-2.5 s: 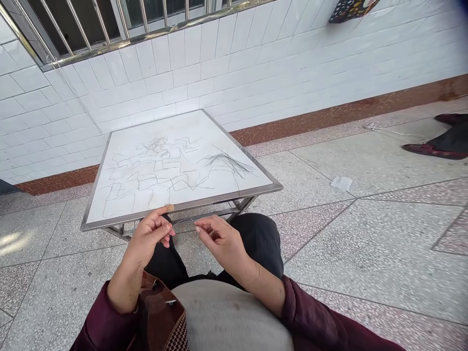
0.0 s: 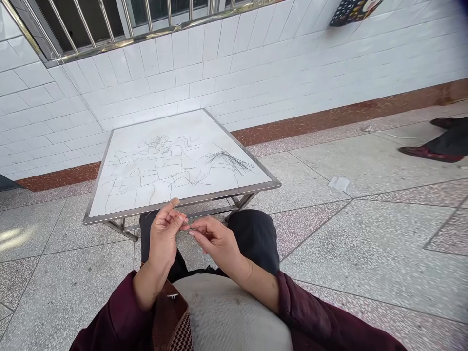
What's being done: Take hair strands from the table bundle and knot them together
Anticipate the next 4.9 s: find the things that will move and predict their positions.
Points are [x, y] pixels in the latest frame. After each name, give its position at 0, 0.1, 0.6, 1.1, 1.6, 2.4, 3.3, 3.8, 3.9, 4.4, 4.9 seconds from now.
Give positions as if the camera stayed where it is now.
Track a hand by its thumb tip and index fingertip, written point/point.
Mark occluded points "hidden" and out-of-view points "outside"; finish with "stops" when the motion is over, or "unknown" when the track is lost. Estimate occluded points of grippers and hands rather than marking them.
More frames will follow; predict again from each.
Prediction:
thin dark hair strand: [186, 225] [187, 226] [187, 226] [189, 225] [187, 225] [194, 234] [196, 222] [197, 220] [195, 220] [193, 222] [195, 216]
left hand: [182, 214]/[176, 200] [183, 214]/[179, 202] [184, 214]/[180, 203] [183, 214]/[180, 203] [184, 215]/[181, 205] [196, 228]/[195, 215] [192, 216]/[185, 201] [194, 216]/[184, 200] [195, 216]/[184, 200] [197, 217]/[188, 200] [194, 207]/[195, 200]
right hand: [191, 231]/[189, 229] [192, 232]/[189, 229] [192, 234]/[190, 231] [194, 229]/[188, 229] [194, 230]/[188, 228] [199, 240]/[195, 241] [203, 218]/[203, 215] [202, 217]/[201, 214] [200, 220]/[199, 215] [198, 224]/[196, 219] [201, 218]/[197, 217]

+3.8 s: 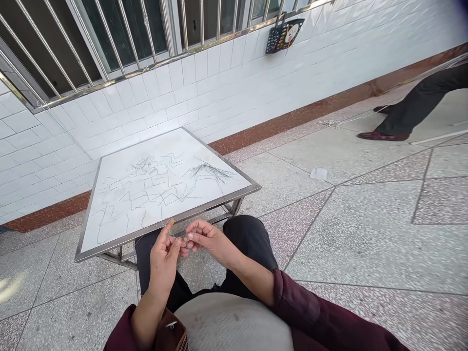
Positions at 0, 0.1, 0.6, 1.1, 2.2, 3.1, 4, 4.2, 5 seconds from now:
thin dark hair strand: [184, 239] [182, 240] [180, 242] [181, 236] [177, 238] [173, 238] [175, 240] [178, 241] [192, 223]
left hand: [180, 236]/[171, 220] [180, 235]/[171, 219] [182, 236]/[174, 219] [178, 226]/[180, 218] [162, 229]/[165, 218] [162, 230]/[165, 218] [167, 243]/[172, 223] [169, 244]/[176, 224] [157, 240]/[160, 219]
right hand: [187, 235]/[187, 232] [186, 239]/[186, 234] [184, 243]/[183, 238] [185, 237]/[183, 236] [185, 234]/[188, 241] [191, 246]/[182, 238] [177, 237]/[179, 241] [179, 236]/[182, 241] [191, 219]/[194, 224]

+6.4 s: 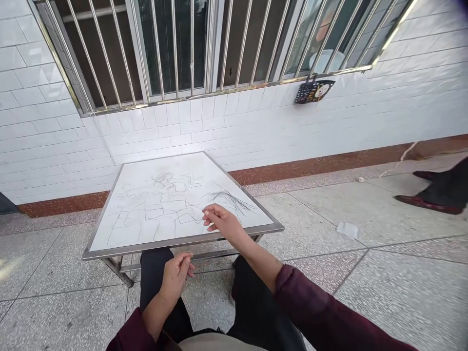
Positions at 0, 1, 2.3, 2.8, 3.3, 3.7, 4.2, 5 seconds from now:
thin dark hair strand: [204, 215] [187, 198] [171, 205] [171, 205] [171, 205] [171, 205] [171, 205] hidden
thin dark hair strand: hidden hidden hidden hidden hidden hidden [240, 206] [196, 258]
left hand: [190, 256]/[194, 256] [176, 265]/[180, 260] [176, 263]/[180, 264] [176, 262]/[179, 263] [176, 261]/[180, 262] [176, 260]/[180, 261] [178, 261]/[180, 264] [188, 256]/[192, 249]
right hand: [204, 212]/[204, 213] [187, 191]/[186, 191] [218, 227]/[214, 227] [225, 228]/[219, 226] [232, 220]/[227, 218] [234, 208]/[233, 208] [242, 213]/[240, 216] [200, 260]/[199, 264]

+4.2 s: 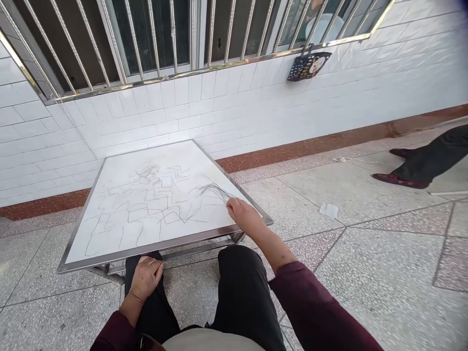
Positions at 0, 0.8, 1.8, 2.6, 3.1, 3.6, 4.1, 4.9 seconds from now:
thin dark hair strand: [226, 201] [176, 269] [180, 269] [182, 279] [175, 275] stops
left hand: [163, 264]/[166, 267] [167, 269]/[173, 257] [161, 286]/[166, 263] [179, 285]/[180, 264] [165, 277]/[169, 264] [166, 278]/[168, 260] [173, 280]/[171, 260] [167, 274]/[172, 250]
right hand: [229, 208]/[227, 211] [181, 271]/[180, 276] [184, 271]/[186, 276] [181, 275]/[184, 278] [179, 275]/[180, 272] [179, 281]/[177, 280] [180, 278]/[178, 281] [176, 276]/[172, 274]

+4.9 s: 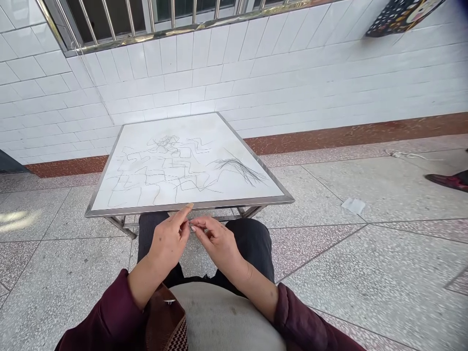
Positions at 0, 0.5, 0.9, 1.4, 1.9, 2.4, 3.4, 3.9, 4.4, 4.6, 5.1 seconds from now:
thin dark hair strand: [191, 226] [185, 227] [184, 225] [181, 228] [181, 219] [188, 229] [183, 231] [184, 234] [190, 237] [192, 237] [195, 238]
left hand: [187, 223]/[194, 205] [180, 221]/[188, 207] [183, 219]/[187, 209] [175, 213]/[176, 204] [161, 200]/[161, 189] [189, 221]/[188, 213] [182, 218]/[180, 213] [182, 222]/[183, 214] [186, 230]/[193, 217] [188, 230]/[195, 218] [194, 232]/[199, 222]
right hand: [195, 226]/[191, 224] [191, 232]/[183, 230] [191, 233]/[181, 229] [190, 236]/[184, 236] [194, 230]/[192, 230] [189, 231]/[187, 230] [189, 240]/[183, 234] [187, 240]/[182, 238] [192, 239]/[190, 245] [195, 240]/[194, 245] [197, 242]/[197, 244]

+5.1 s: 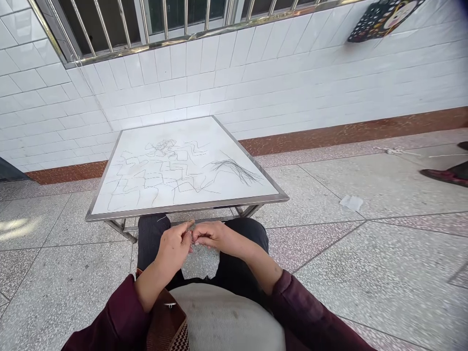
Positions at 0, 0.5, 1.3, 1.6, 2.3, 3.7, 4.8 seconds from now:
thin dark hair strand: [192, 238] [188, 232] [190, 227] [193, 227] [194, 232] [189, 220] [194, 231]
left hand: [192, 232]/[196, 222] [184, 219]/[183, 212] [188, 227]/[186, 210] [192, 227]/[188, 208] [191, 234]/[189, 211] [179, 230]/[186, 214] [198, 242]/[192, 225]
right hand: [194, 241]/[195, 244] [194, 234]/[191, 229] [192, 224]/[192, 231] [196, 224]/[193, 227] [200, 222]/[191, 223] [198, 222]/[188, 220] [192, 220]/[191, 218]

